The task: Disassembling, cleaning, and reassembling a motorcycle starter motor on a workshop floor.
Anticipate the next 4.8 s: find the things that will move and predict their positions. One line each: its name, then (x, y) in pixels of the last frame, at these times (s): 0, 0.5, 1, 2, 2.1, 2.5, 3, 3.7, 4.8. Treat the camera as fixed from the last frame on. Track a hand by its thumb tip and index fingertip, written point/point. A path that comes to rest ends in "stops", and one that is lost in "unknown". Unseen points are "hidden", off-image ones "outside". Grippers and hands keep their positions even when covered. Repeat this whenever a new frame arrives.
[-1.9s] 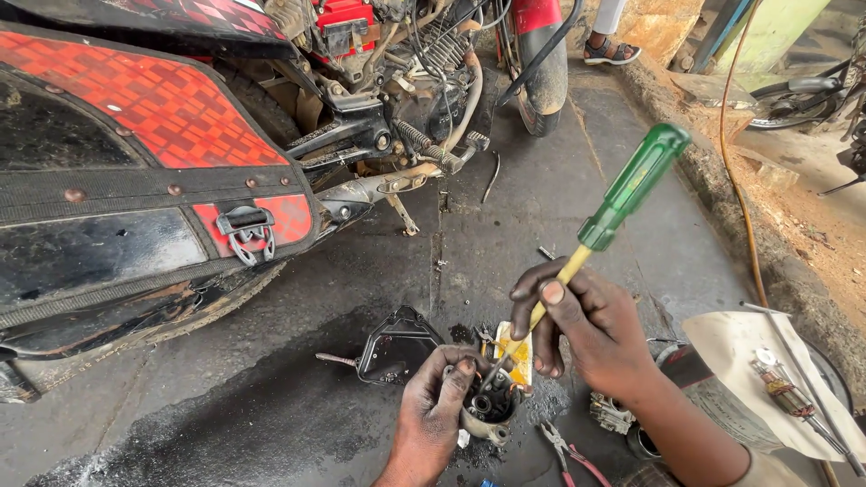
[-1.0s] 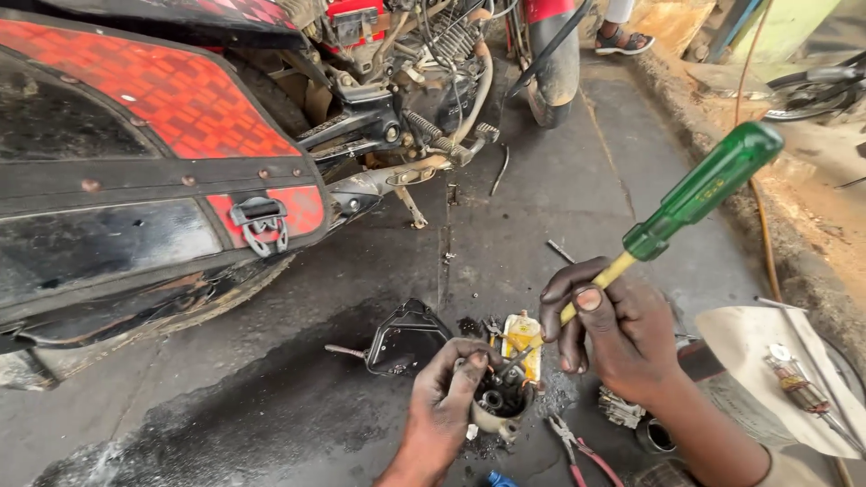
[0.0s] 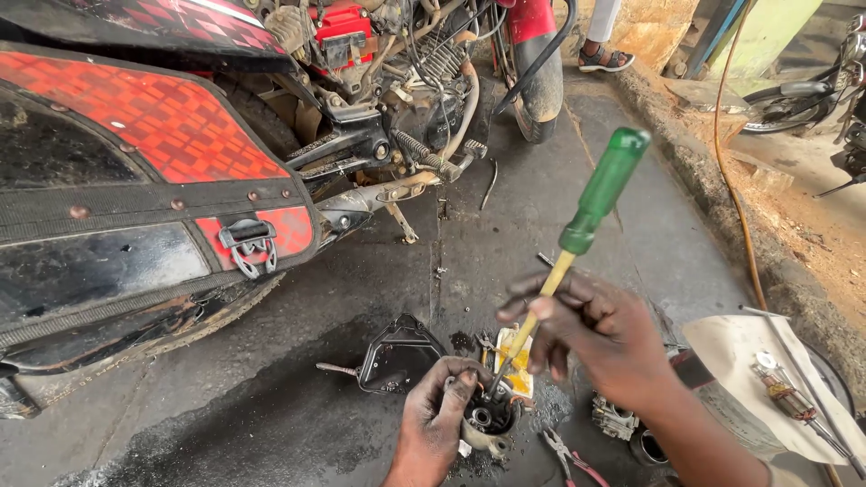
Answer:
green-handled screwdriver with yellow shaft: (566, 258) (562, 282) (537, 295) (521, 252) (512, 247) (518, 257) (520, 270) (532, 273) hidden
round metal starter motor end housing: (489, 421) (483, 421) (472, 412) (466, 391) (462, 388) (451, 388) (448, 390) (452, 393) outside
left hand: (470, 376)/(484, 380) (461, 373)/(481, 378) (445, 359)/(470, 375) (440, 340)/(464, 358) (431, 337)/(459, 355) (417, 336)/(450, 354) (415, 336)/(449, 356) (421, 335)/(457, 361) outside
right hand: (534, 309)/(517, 295) (536, 315)/(535, 293) (513, 319)/(524, 278) (493, 281)/(487, 255) (501, 275)/(485, 254) (507, 278)/(491, 254) (500, 294)/(501, 287) (500, 298)/(503, 226) unknown

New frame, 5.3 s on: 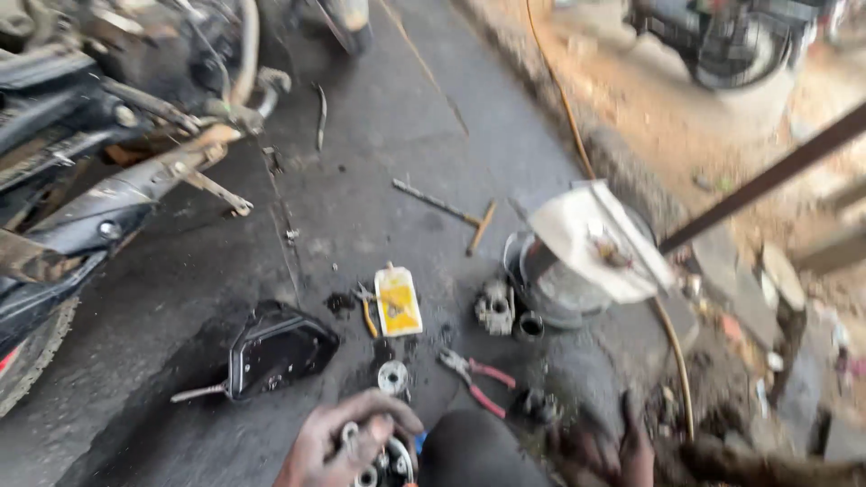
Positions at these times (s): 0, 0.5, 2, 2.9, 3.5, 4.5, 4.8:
green-handled screwdriver with yellow shaft: hidden hidden (458, 364) (450, 357) (446, 335) (421, 343) (419, 344)
round metal starter motor end housing: (379, 463) (373, 432) (388, 434) (392, 449) (400, 448) (393, 447) (393, 443)
left hand: (386, 424)/(406, 434) (342, 382)/(383, 393) (363, 364)/(397, 395) (367, 376)/(407, 397) (380, 378)/(418, 398) (370, 376)/(408, 407) (368, 377)/(403, 400)

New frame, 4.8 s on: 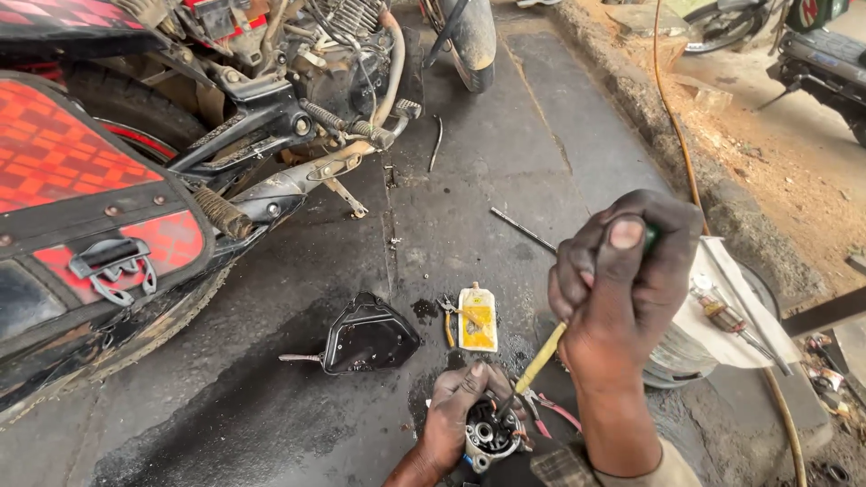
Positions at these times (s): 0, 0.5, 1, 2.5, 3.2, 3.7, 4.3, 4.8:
green-handled screwdriver with yellow shaft: (570, 319) (530, 296) (630, 331) hidden hidden hidden hidden hidden
round metal starter motor end housing: (491, 432) (484, 429) (390, 368) (280, 463) (319, 449) (313, 467) (318, 471) (301, 461)
small coil brush spring: hidden hidden hidden (328, 412) (324, 378) (322, 379) (323, 389) (320, 394)
left hand: (481, 366)/(506, 398) (473, 361)/(497, 391) (351, 339)/(391, 336) (327, 431)/(317, 416) (302, 376)/(336, 388) (312, 384)/(324, 389) (300, 385)/(336, 408) (324, 402)/(310, 391)
right hand: (630, 228)/(605, 230) (597, 177)/(555, 212) (671, 276)/(651, 277) (348, 419)/(339, 399) (337, 389)/(314, 372) (338, 388)/(319, 366) (333, 403)/(320, 393) (340, 403)/(326, 384)

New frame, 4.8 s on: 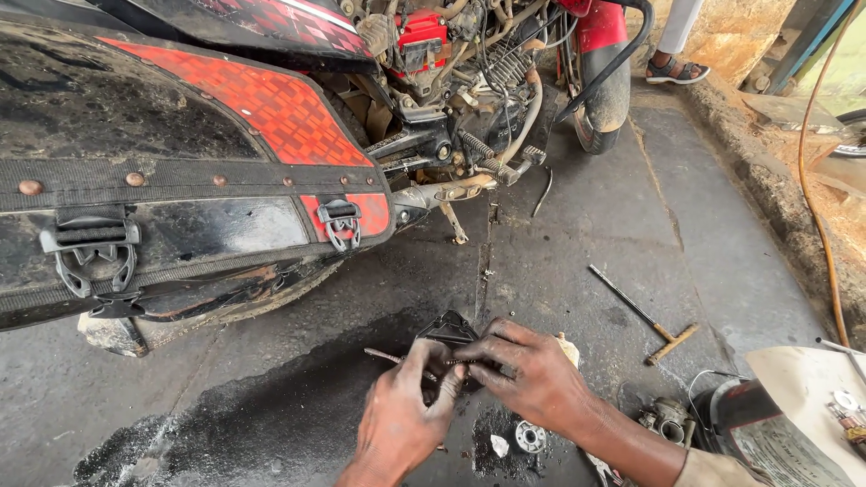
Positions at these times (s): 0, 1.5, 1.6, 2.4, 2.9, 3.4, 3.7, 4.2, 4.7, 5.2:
round metal starter motor end housing: (428, 413) (419, 441) (420, 440) (426, 451) (399, 448) (407, 415) (425, 397) (439, 365) (435, 353) (446, 366)
left hand: (460, 368)/(444, 358) (448, 382)/(436, 361) (453, 379)/(436, 342) (422, 357)/(428, 399) (376, 363)/(394, 388) (394, 333)/(410, 358) (407, 321)/(421, 337) (358, 337)/(374, 321) (439, 395)/(422, 344) (452, 413)/(437, 353)
right hand: (470, 375)/(464, 353) (455, 374)/(455, 357) (456, 377)/(456, 358) (460, 383)/(461, 371) outside/(466, 474) (463, 438)/(443, 401) (455, 416)/(446, 413) (473, 385)/(461, 381) (472, 376)/(460, 359) (472, 388)/(456, 366)

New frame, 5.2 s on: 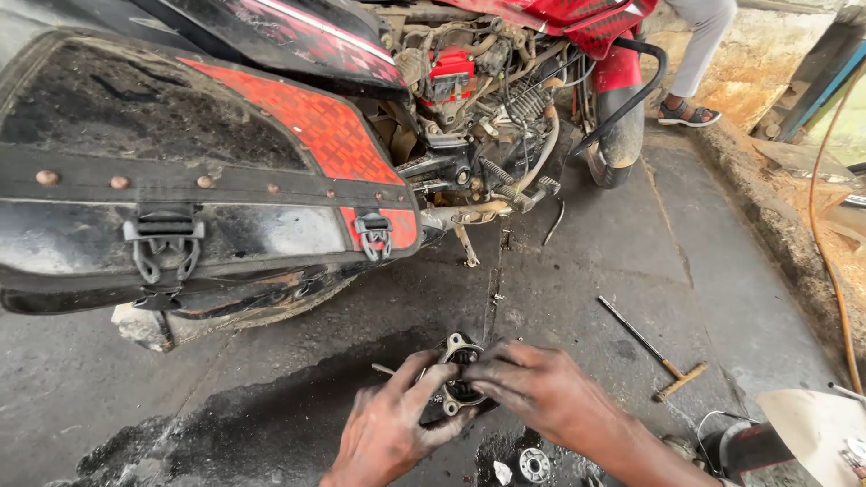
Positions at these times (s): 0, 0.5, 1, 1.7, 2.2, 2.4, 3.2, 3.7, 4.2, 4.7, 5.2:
round metal starter motor end housing: (463, 373) (455, 359) (455, 357) (459, 361) (460, 361) (461, 358) (458, 357) (448, 345) (444, 356) (450, 355) (456, 364)
left hand: (465, 419)/(453, 361) (457, 404)/(441, 344) (459, 401)/(449, 341) (465, 403)/(455, 355) (463, 401)/(454, 358) (464, 398)/(453, 356) (461, 394)/(458, 352) (452, 387)/(451, 345) (442, 399)/(448, 351) (443, 400)/(449, 352) (453, 401)/(450, 360)
right hand: (487, 395)/(473, 372) (478, 380)/(463, 355) (468, 386)/(454, 360) (486, 394)/(470, 365) (496, 401)/(491, 366) (496, 394)/(489, 365) (475, 371)/(477, 347) (472, 356)/(476, 343) (468, 375)/(470, 346) (466, 369)/(473, 348) (471, 381)/(474, 358)

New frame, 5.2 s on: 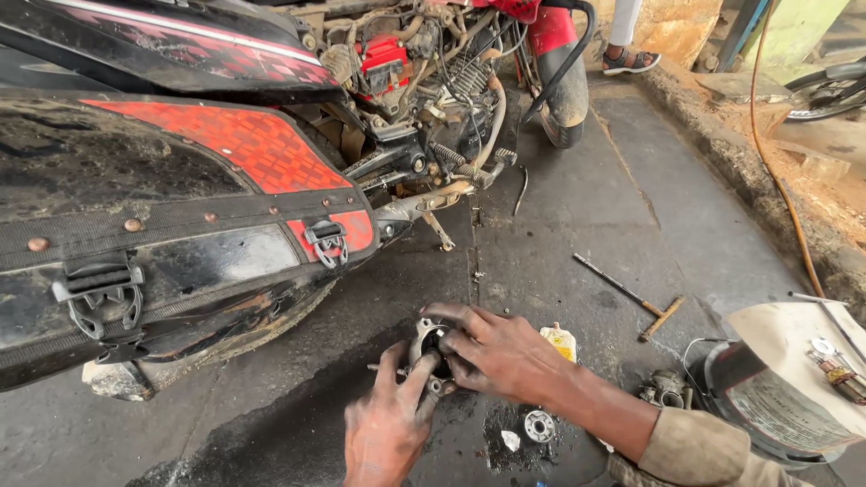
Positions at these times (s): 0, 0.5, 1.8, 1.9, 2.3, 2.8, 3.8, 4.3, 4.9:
round metal starter motor end housing: (436, 352) (439, 363) (441, 372) (440, 373) (437, 370) (438, 368) (439, 366) (430, 364) (439, 368)
left hand: (440, 388)/(429, 349) (441, 397)/(429, 350) (446, 412)/(438, 361) stops
right hand: (453, 365)/(451, 343) (460, 395)/(459, 361) (460, 391)/(459, 373) (460, 390)/(458, 372) (454, 387)/(454, 374) (457, 386)/(457, 369) (458, 382)/(452, 370) (452, 380)/(451, 363) (455, 384)/(453, 370)

